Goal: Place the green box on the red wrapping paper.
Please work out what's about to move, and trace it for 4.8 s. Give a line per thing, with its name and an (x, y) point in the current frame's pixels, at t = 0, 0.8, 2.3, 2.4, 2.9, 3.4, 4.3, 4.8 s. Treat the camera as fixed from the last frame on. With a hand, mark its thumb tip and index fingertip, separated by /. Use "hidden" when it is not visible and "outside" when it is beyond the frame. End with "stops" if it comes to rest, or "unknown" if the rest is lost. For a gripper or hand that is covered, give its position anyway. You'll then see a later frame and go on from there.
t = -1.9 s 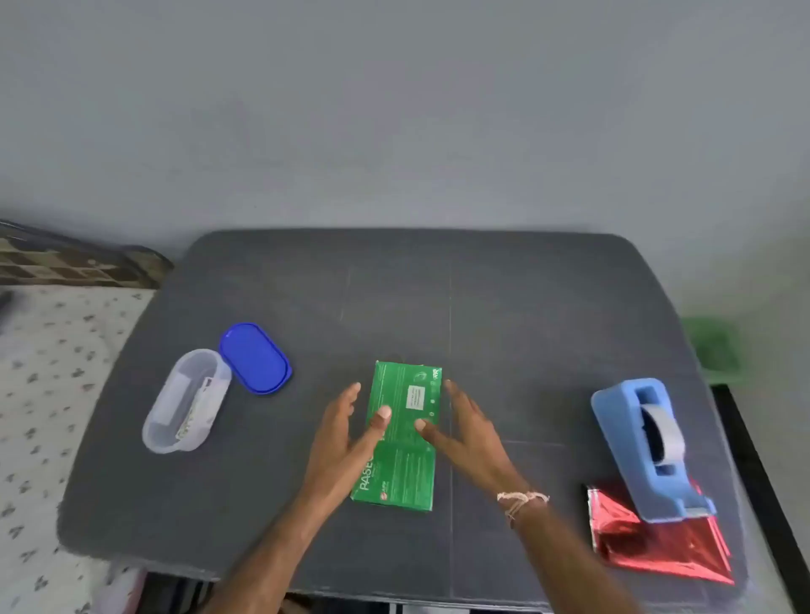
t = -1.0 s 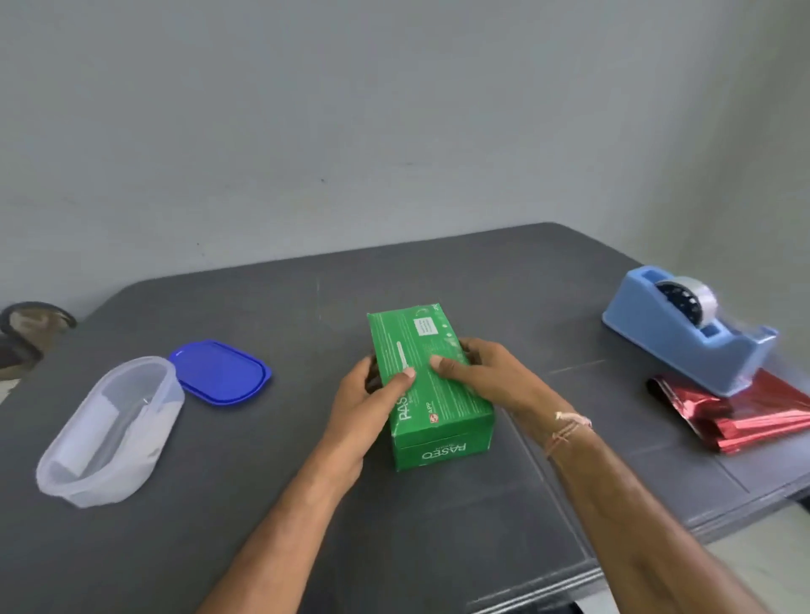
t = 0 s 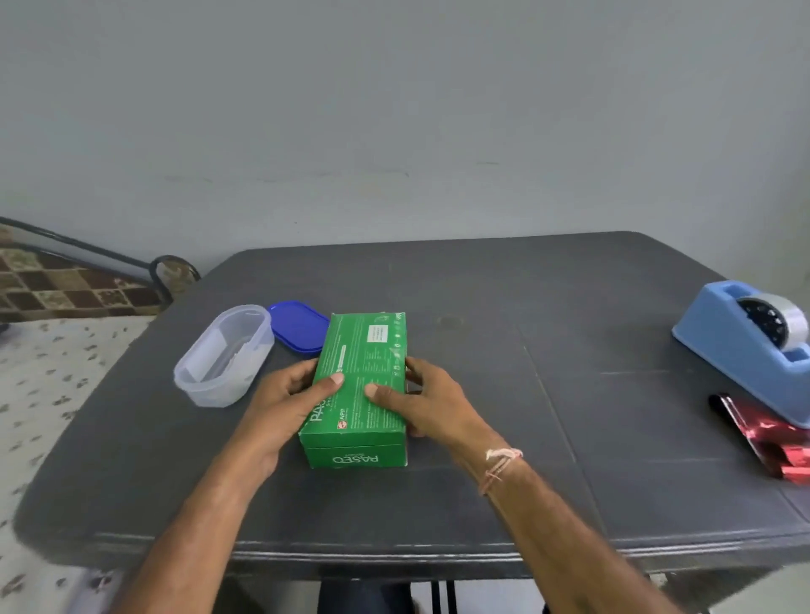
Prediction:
green tissue box: (358, 389) (326, 390) stops
red foil wrapping paper: (772, 439) (772, 439) (599, 363) (574, 361) (484, 370) (522, 336) (548, 375) (524, 410)
blue tape dispenser: (749, 348) (749, 348) (790, 352) (780, 346) stops
left hand: (344, 378)/(345, 361) (513, 334)/(489, 314) (569, 343)/(557, 351) (542, 342)/(530, 352) (446, 324)/(449, 348) (466, 349)/(463, 345) (502, 322)/(497, 332) (469, 327)/(477, 346)
right hand: (363, 388)/(376, 369) (536, 335)/(558, 307) (790, 374)/outside (745, 357)/outside (516, 371)/(524, 371) (572, 312)/(575, 323) (609, 304)/(588, 313) (471, 352)/(482, 348)

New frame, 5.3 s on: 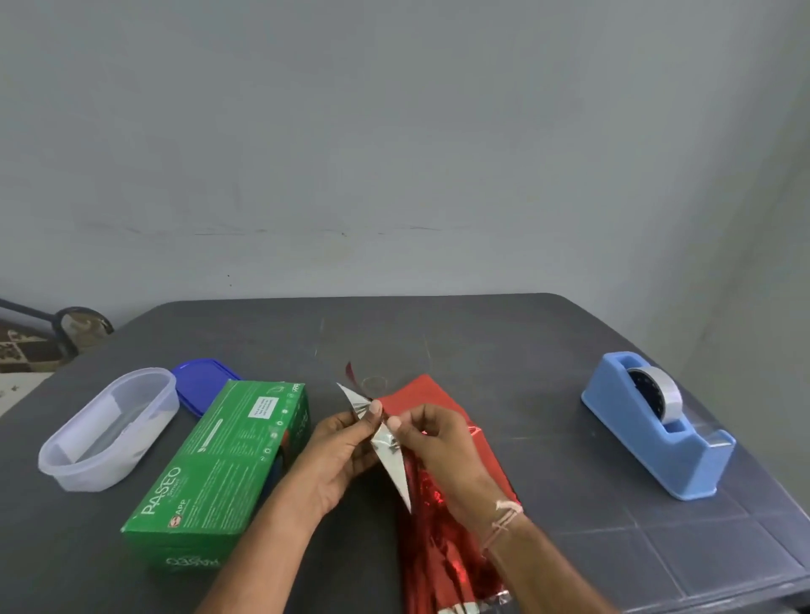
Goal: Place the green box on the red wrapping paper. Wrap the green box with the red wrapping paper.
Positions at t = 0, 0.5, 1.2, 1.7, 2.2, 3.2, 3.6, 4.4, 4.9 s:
green tissue box: (221, 468) (221, 468) (221, 468) (221, 468) (221, 468) (215, 440) (386, 388) (442, 411) (459, 418)
red foil wrapping paper: (440, 494) (446, 457) (463, 467) (445, 478) (429, 485) (441, 477) (440, 485) (394, 464) (401, 467)
left hand: (384, 405)/(392, 415) (416, 379)/(369, 335) (384, 473)/(370, 408) (388, 475)/(368, 418) (376, 493)/(356, 427) (214, 432)/(172, 403) (312, 458)/(292, 430) (362, 486)/(317, 434) (370, 504)/(340, 442)
right hand: (388, 424)/(395, 433) (504, 374)/(498, 388) (569, 388)/(577, 407) (472, 446)/(478, 396) (458, 477)/(464, 431) (241, 438)/(236, 424) (402, 375)/(397, 372) (462, 390)/(453, 388) (479, 399)/(470, 398)

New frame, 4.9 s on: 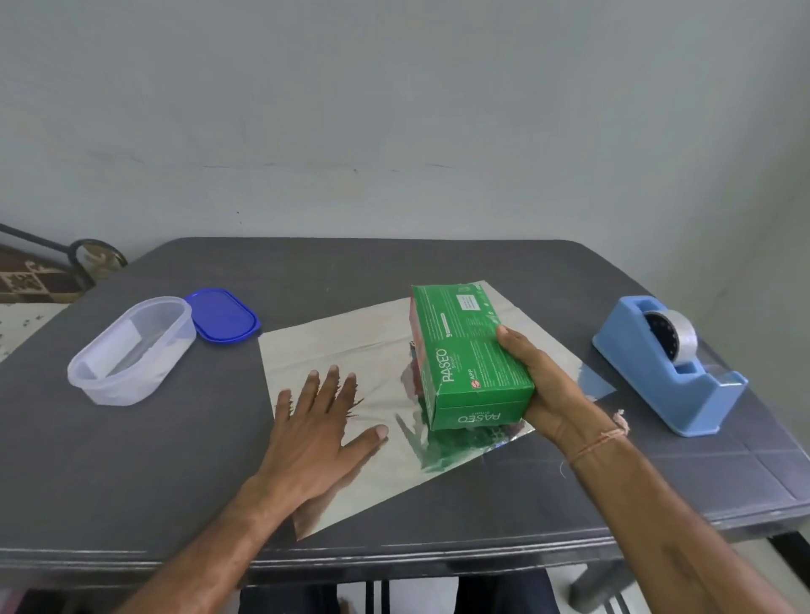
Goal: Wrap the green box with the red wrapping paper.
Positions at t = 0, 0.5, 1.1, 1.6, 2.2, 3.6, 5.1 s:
green tissue box: (468, 356) (456, 355) (457, 355) (452, 355) (433, 380) (435, 386) (440, 388)
red foil wrapping paper: (411, 395) (418, 390) (423, 393) (390, 392) (388, 418) (436, 443) (436, 443)
left hand: (381, 427)/(352, 372) (326, 375)/(276, 366) (326, 355)/(282, 338) (296, 398)/(295, 362) (280, 407)/(268, 375) (417, 386)/(403, 349) (421, 385)/(396, 329)
right hand: (492, 334)/(481, 335) (479, 333)/(469, 335) (482, 333)/(470, 336) (476, 328)/(466, 331) (453, 350)/(448, 352) (468, 375)/(460, 368) (470, 374)/(464, 372)

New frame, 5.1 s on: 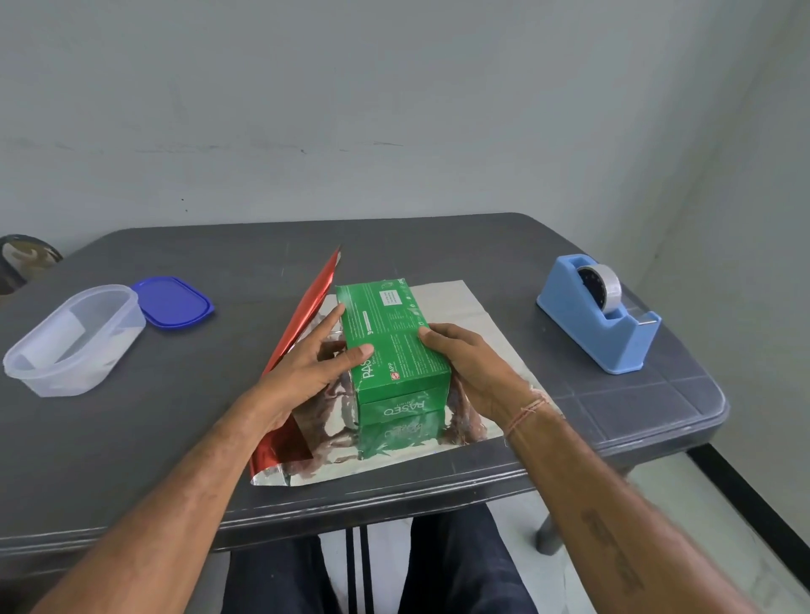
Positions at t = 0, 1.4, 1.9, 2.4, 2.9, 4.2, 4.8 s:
red foil wrapping paper: (392, 386) (392, 386) (392, 386) (323, 387) (331, 364) (356, 344) (337, 338)
left hand: (373, 344)/(348, 297) (338, 330)/(331, 305) (389, 340)/(368, 294) (389, 341)/(367, 292) (387, 341)/(369, 293) (391, 320)/(374, 292) (390, 322)/(373, 293)
right hand: (421, 334)/(416, 334) (422, 334)/(417, 329) (474, 351)/(506, 323) (469, 336)/(477, 346) (447, 305)/(437, 295) (444, 264)/(441, 246) (413, 279)/(407, 245)

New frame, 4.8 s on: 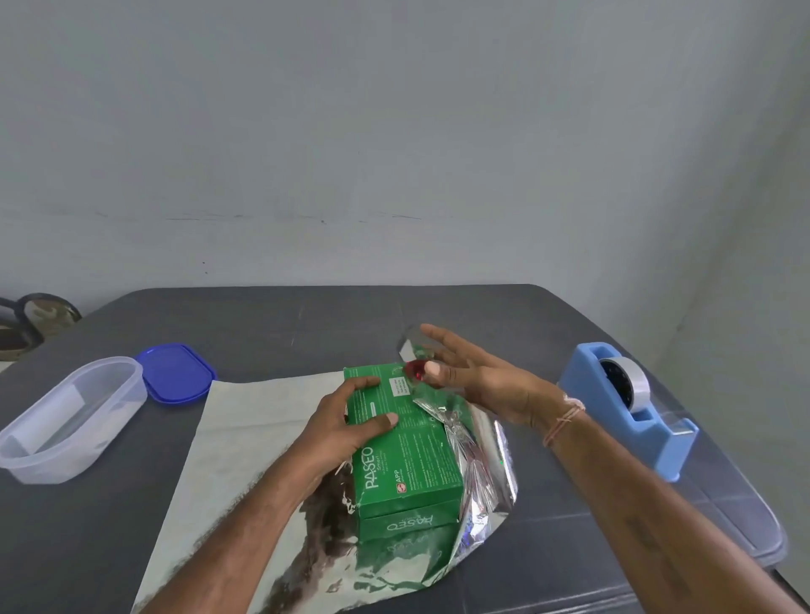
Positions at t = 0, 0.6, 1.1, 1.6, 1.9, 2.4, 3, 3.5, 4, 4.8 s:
red foil wrapping paper: (335, 487) (334, 484) (334, 484) (330, 484) (330, 494) (327, 503) (324, 482) (324, 495) stops
left hand: (398, 418)/(382, 381) (384, 362)/(383, 374) (410, 366)/(384, 382) (408, 387)/(377, 377) (408, 388)/(379, 379) (401, 389)/(377, 378) (387, 382)/(375, 379) stops
right hand: (425, 376)/(420, 332) (429, 341)/(406, 348) (424, 375)/(413, 370) (433, 448)/(452, 381) (452, 488)/(473, 418) (469, 494)/(479, 506) (431, 531)/(459, 468) (462, 532)/(468, 516) (452, 535)/(476, 500) (446, 525)/(479, 480)

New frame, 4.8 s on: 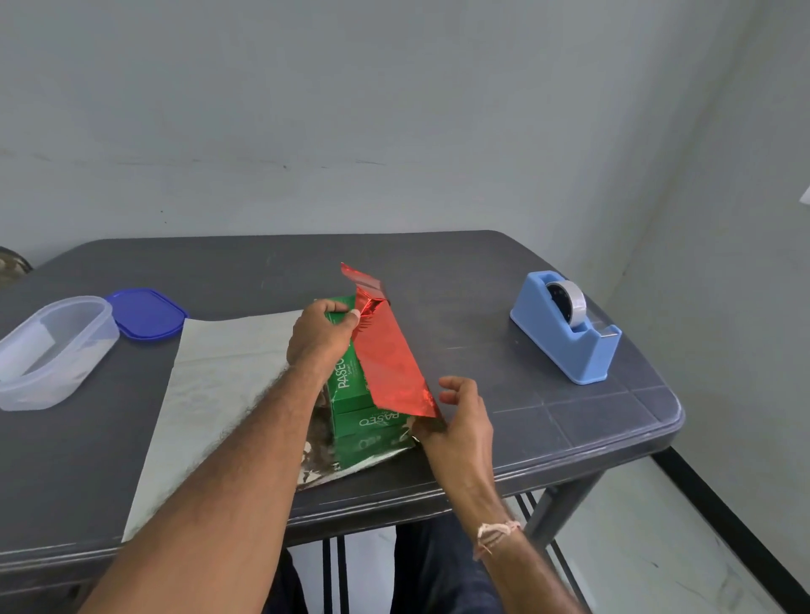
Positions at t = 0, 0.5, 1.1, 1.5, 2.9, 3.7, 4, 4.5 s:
red foil wrapping paper: (306, 395) (308, 395) (307, 394) (308, 399) (312, 373) (302, 397) stops
left hand: (358, 308)/(348, 310) (358, 309)/(348, 310) (357, 309)/(345, 309) (357, 311)/(347, 310) (366, 277)/(363, 265) (362, 317)/(325, 290) (359, 328)/(321, 298) (352, 331)/(330, 307)
right hand: (412, 418)/(440, 381) (411, 430)/(434, 381) (422, 441)/(437, 390) (426, 324)/(404, 319) (372, 374)/(364, 302) (368, 375)/(368, 307) stops

